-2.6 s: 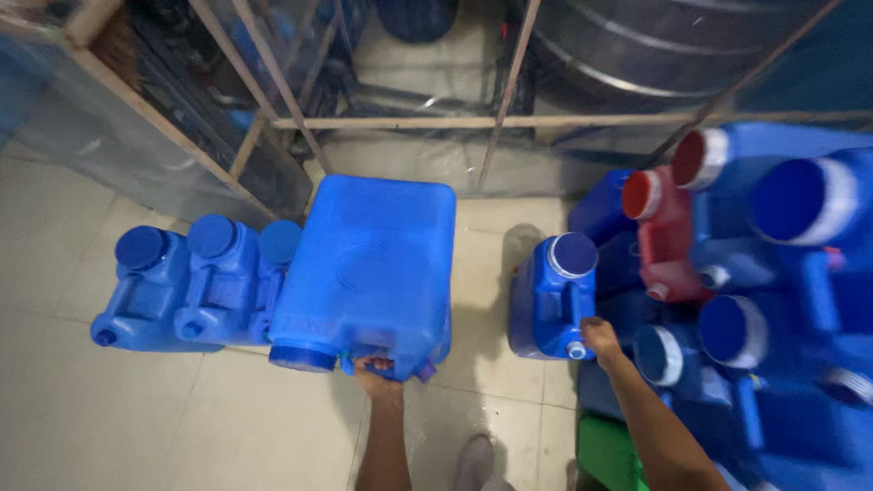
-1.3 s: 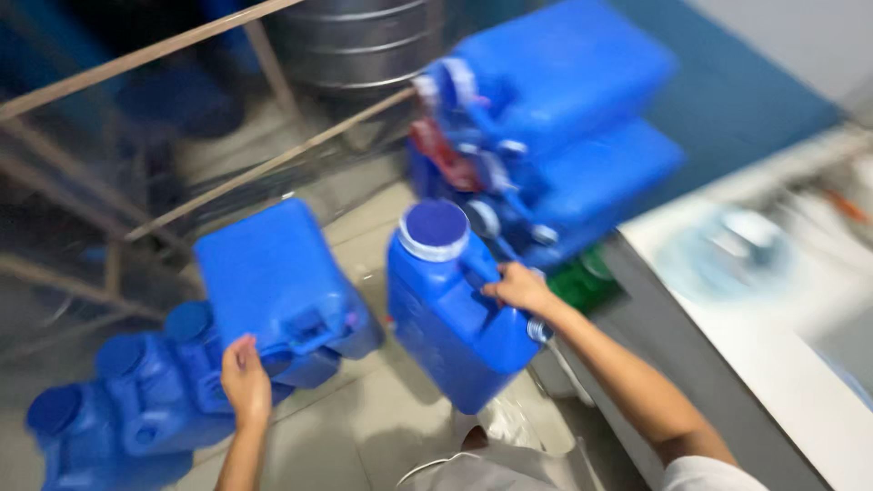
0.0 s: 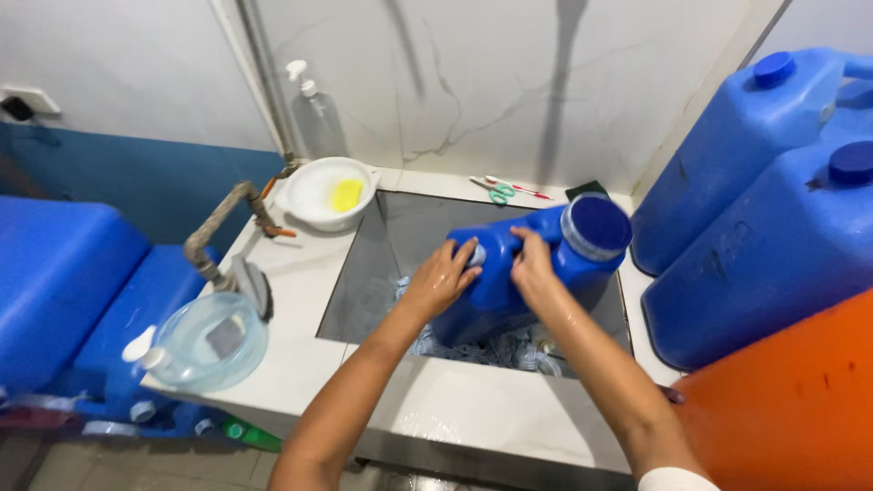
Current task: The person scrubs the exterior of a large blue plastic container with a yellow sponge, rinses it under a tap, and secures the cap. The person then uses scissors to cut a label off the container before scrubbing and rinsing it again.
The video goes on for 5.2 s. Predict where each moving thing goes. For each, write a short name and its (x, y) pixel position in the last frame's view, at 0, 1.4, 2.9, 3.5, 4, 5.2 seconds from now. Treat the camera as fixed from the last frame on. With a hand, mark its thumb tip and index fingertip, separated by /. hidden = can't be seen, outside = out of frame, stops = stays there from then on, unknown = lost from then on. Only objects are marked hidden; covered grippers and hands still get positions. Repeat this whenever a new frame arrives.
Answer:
blue plastic water container with handle: (518, 280) (529, 293) (509, 318) (494, 317) stops
green-handled scissors: (494, 190) (472, 199) (514, 259) (396, 306) (388, 304) (395, 263)
small blue screw cap: (472, 254) (470, 286) (453, 289) (381, 274) (375, 270) (338, 236)
large dark blue screw lid: (597, 225) (610, 266) (562, 303) (557, 310) stops
small pale plastic cap seal: (475, 255) (470, 304) (471, 298) (395, 278) (392, 276) (381, 258)
large white and blue plastic lid seal: (584, 245) hidden (550, 307) (545, 317) stops
left hand: (478, 272)/(472, 242) (474, 288)/(452, 316) (477, 301)/(468, 295) (401, 284)/(401, 278) (398, 287)/(401, 277) (374, 263)/(374, 252)
right hand: (513, 229)/(516, 226) (485, 205)/(488, 201) (510, 273)/(526, 271) (407, 306)/(394, 334) (400, 298)/(390, 322) (388, 265)/(394, 253)

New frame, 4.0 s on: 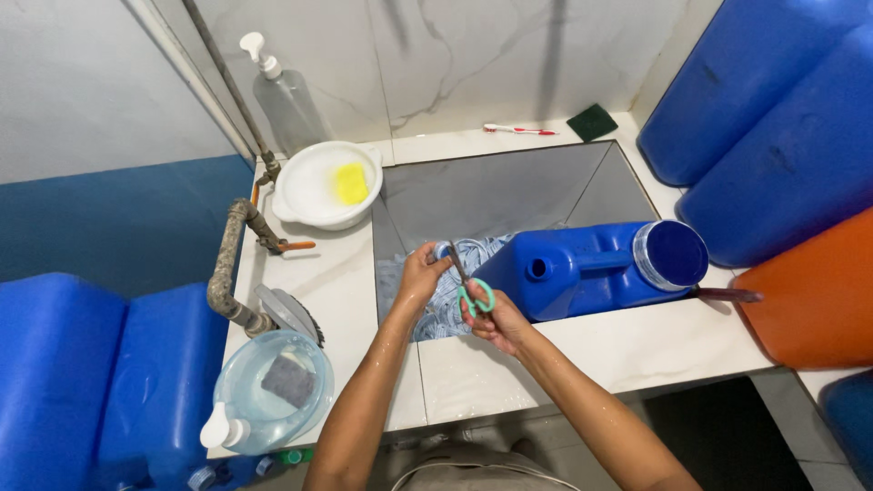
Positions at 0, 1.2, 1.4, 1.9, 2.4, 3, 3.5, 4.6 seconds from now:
blue plastic water container with handle: (580, 276) (580, 276) (580, 276) (580, 276) (580, 276) (580, 276) (580, 276) (482, 283)
green-handled scissors: (469, 285) (474, 240) (475, 239) (483, 211) (450, 222) (496, 174) (664, 189) (473, 226)
small blue screw cap: (442, 252) (441, 229) (442, 226) (450, 224) (434, 225) (442, 214) (332, 271) (341, 276)
large dark blue screw lid: (671, 255) (671, 255) (671, 255) (671, 255) (671, 255) (671, 255) (671, 255) (531, 263)
small pale plastic cap seal: (442, 251) (455, 238) (457, 236) (452, 231) (438, 225) (465, 208) hidden hidden
large white and blue plastic lid seal: (645, 263) (645, 263) (645, 263) (645, 263) (645, 263) (645, 263) (645, 263) (550, 282)
left hand: (453, 262)/(451, 250) (449, 246)/(449, 233) (454, 246)/(450, 230) (448, 238)/(443, 224) (445, 236)/(438, 218) (451, 226)/(441, 219) (334, 263)/(326, 269) (504, 291)/(468, 283)
right hand: (476, 276)/(470, 303) (460, 243)/(467, 228) (462, 241)/(471, 228) (473, 227)/(478, 214) (458, 229)/(463, 216) (483, 192)/(487, 185) (644, 192)/(654, 195) (471, 234)/(469, 248)

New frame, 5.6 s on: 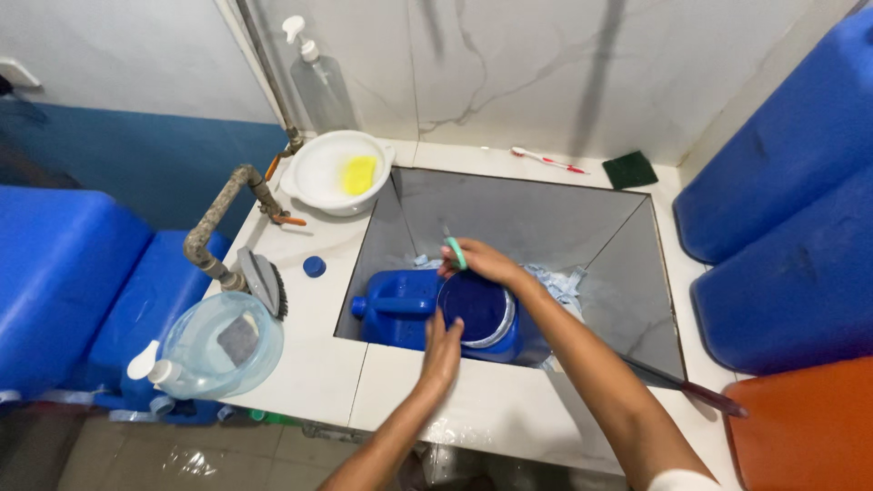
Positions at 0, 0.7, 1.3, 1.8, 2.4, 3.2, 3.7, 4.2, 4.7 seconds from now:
green-handled scissors: (454, 250) (441, 245) (487, 280) (455, 246) (435, 265) (462, 276) (449, 213) (475, 165) (515, 201)
large dark blue screw lid: (475, 307) (476, 310) (470, 315) (471, 313) (460, 317) (430, 253) (405, 233) (398, 216) (366, 173)
large white and blue plastic lid seal: (503, 326) (505, 333) (491, 346) (500, 334) (488, 327) (418, 217) (414, 214) (431, 216) (435, 221)
left hand: (456, 316)/(437, 296) (455, 343)/(453, 326) (457, 309)/(451, 289) (440, 302)/(422, 287) (452, 326)/(447, 308) (423, 236)/(415, 219) (426, 230)/(421, 211) (414, 235)/(403, 226) (387, 205)/(381, 191)
right hand: (449, 251)/(447, 258) (438, 253)/(434, 265) (475, 279)/(487, 263) (451, 252)/(448, 256) (428, 267)/(430, 262) (470, 269)/(462, 303) (441, 227)/(446, 210) (476, 179)/(479, 171) (513, 210)/(525, 214)

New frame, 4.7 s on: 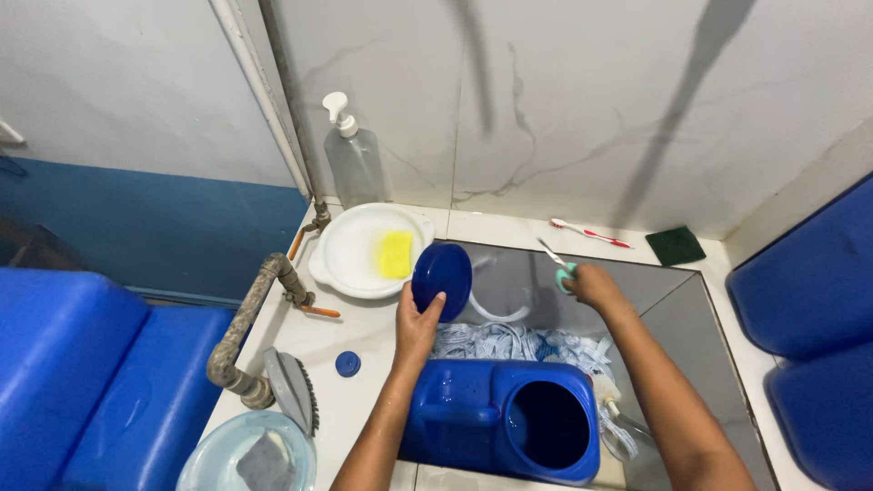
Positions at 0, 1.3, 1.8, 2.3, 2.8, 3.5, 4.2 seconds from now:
green-handled scissors: (561, 267) (504, 228) stops
yellow sponge: (394, 254) (470, 302) (501, 280) (526, 289) (524, 274) (481, 270) (374, 250)
large dark blue screw lid: (442, 281) (471, 312) (487, 304) (493, 301) (507, 311) (486, 320) (353, 334)
left hand: (444, 294)/(434, 275) (447, 291)/(481, 288) (452, 285)/(481, 283) (453, 282)/(481, 278) (472, 289)/(501, 288) (480, 300)/(490, 298) (455, 394)/(430, 363)
right hand: (561, 280)/(573, 283) (478, 312)/(471, 278) (501, 289)/(502, 280) (529, 304)/(525, 295) (519, 286)/(525, 275) (487, 250)/(487, 263) (378, 261)/(376, 236)

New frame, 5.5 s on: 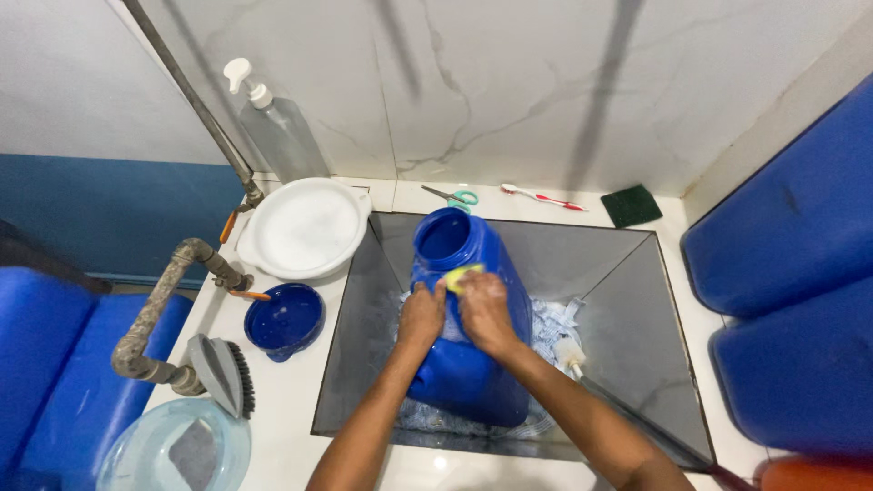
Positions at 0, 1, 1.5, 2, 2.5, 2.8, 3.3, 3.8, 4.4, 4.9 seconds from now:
blue plastic water container with handle: (471, 321) (476, 313) (445, 317) (445, 320) (446, 320) (445, 330) (496, 322) (517, 320) (490, 326) (490, 332)
yellow sponge: (461, 278) (441, 331) (477, 338) (491, 360) (497, 352) (463, 250) (509, 233) (534, 293) (532, 242) (504, 253)
left hand: (446, 280)/(427, 289) (438, 278)/(417, 275) (381, 290)/(365, 293) (381, 296)/(363, 304) (380, 298)/(363, 308) (378, 303)/(364, 316) (441, 300)/(431, 304) (473, 268)/(464, 256) (466, 281)/(450, 271) (478, 310)/(464, 291)
right hand: (480, 275)/(483, 255) (448, 348)/(444, 328) (473, 346)/(472, 327) (479, 359)/(481, 342) (486, 356)/(496, 334) (468, 271)/(472, 261) (521, 245)/(515, 243) (534, 291)/(523, 291) (524, 232)/(521, 236) (522, 253)/(506, 250)

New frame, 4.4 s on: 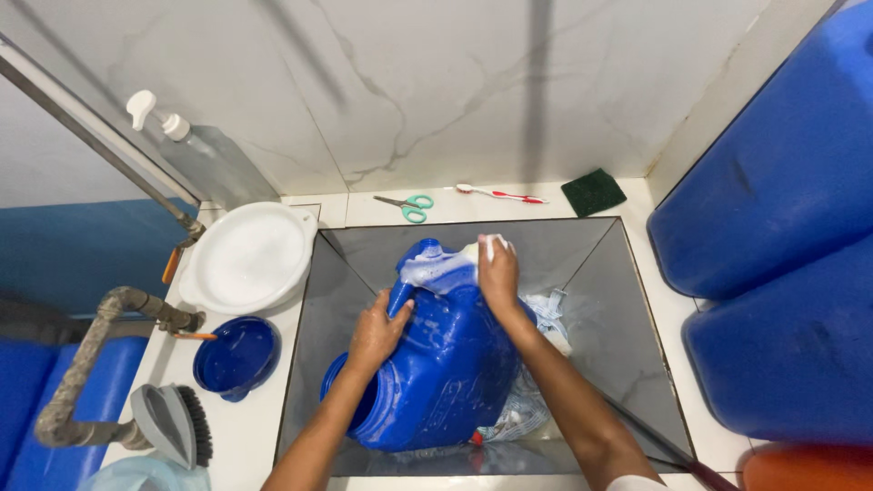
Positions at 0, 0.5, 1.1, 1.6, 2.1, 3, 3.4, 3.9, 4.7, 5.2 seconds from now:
blue plastic water container with handle: (434, 352) (432, 362) (424, 348) (432, 345) (466, 349) (456, 361) (454, 352) (434, 346) (413, 355) (428, 329)
yellow sponge: (477, 251) (455, 264) (419, 303) (417, 304) (472, 315) hidden hidden hidden hidden hidden
orange tap lever: (170, 266) (170, 266) (170, 266) (170, 266) (170, 266) (170, 266) (170, 266) (188, 253) (159, 256) (159, 256)
left hand: (411, 302)/(396, 293) (424, 333)/(412, 312) (366, 294)/(357, 296) (408, 281)/(391, 269) (428, 275)/(409, 253) (453, 353)/(434, 336) (418, 329)/(404, 307) (193, 243)/(191, 255) (398, 321)/(379, 312) (420, 304)/(413, 307)
right hand: (467, 242)/(466, 246) (472, 262)/(459, 260) (423, 320)/(428, 295) (429, 331)/(419, 306) (476, 351)/(460, 309) (438, 230)/(445, 255) (434, 319)/(472, 307) (427, 313)/(460, 300) (404, 309)/(425, 290) (391, 225)/(409, 238)

